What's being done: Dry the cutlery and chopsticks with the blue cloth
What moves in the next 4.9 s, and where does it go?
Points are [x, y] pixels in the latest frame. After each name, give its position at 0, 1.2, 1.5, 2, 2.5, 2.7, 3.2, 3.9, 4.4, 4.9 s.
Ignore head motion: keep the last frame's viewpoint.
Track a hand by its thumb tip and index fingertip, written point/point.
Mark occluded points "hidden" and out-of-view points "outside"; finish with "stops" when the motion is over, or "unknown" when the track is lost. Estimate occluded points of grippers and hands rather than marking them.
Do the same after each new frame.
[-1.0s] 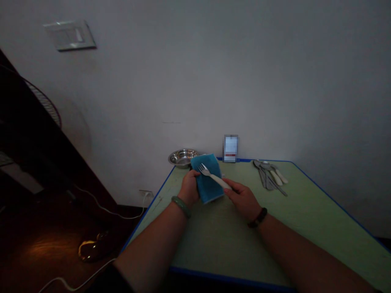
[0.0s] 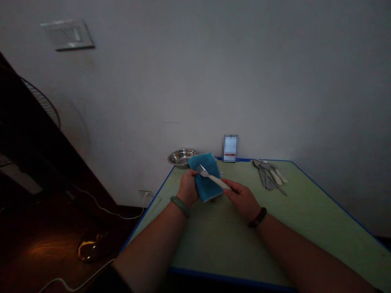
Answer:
right hand: [222, 189]/[218, 180] [221, 191]/[217, 181] [221, 190]/[218, 180] [221, 190]/[218, 179] [225, 185]/[220, 178] [226, 183]/[221, 187] [228, 183]/[222, 179] [225, 187]/[222, 178] stops

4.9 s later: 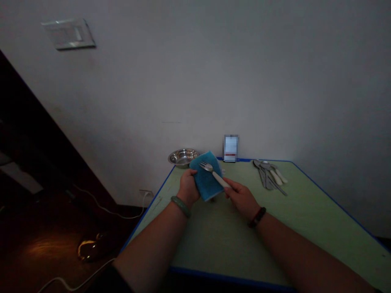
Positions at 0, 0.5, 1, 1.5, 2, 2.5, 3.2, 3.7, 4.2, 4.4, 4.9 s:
right hand: [224, 188]/[220, 178] [225, 189]/[220, 179] [224, 189]/[220, 179] [225, 189]/[221, 179] [224, 187]/[221, 180] [228, 180]/[228, 193] [226, 183]/[221, 180] [224, 185]/[224, 191] [223, 186]/[218, 182] stops

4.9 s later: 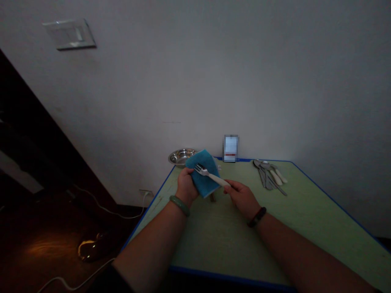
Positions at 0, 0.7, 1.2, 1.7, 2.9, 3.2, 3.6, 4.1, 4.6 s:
left hand: [196, 168]/[202, 162] [198, 168]/[205, 164] [200, 167]/[206, 163] [200, 168]/[207, 164] [198, 166]/[205, 162] [199, 166]/[206, 163] [200, 167]/[206, 164] [202, 171]/[209, 166] [204, 172]/[210, 165]
right hand: [224, 185]/[220, 182] [221, 188]/[223, 193] [220, 190]/[222, 197] [219, 191]/[220, 199] [221, 189]/[222, 195] [223, 186]/[226, 195] [225, 185]/[225, 190] [222, 186]/[226, 195] [223, 185]/[226, 193]

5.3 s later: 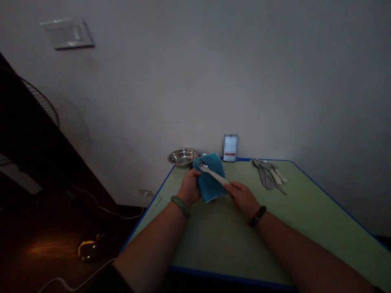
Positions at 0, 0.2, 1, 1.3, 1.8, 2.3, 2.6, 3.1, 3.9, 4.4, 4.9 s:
blue cloth: [210, 177] [208, 177] [210, 177] [206, 175] [209, 177] [206, 175] [207, 175] [203, 173] [207, 176] stops
left hand: [202, 174]/[208, 164] [201, 173]/[207, 163] [202, 173]/[208, 163] [200, 171]/[205, 161] [202, 172]/[207, 163] [199, 170]/[204, 163] [200, 170]/[207, 162] [193, 166]/[203, 160] [198, 166]/[205, 161] [193, 164]/[203, 159] [194, 165]/[204, 160]

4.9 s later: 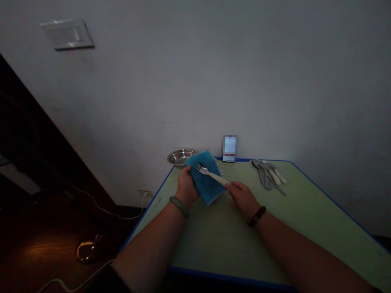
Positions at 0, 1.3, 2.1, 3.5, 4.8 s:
right hand: [225, 184]/[227, 192] [224, 184]/[227, 192] [224, 184]/[226, 192] [224, 184]/[227, 192] [227, 182]/[225, 179]

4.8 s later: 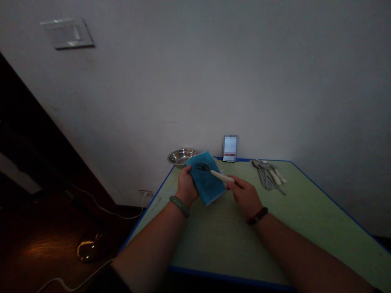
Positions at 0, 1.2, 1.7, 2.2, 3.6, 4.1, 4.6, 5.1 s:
white-handled fork: [216, 174] [214, 178] [214, 180] stops
right hand: [227, 182]/[225, 179] [224, 186]/[224, 182] [221, 190]/[219, 183] [221, 194]/[217, 185] stops

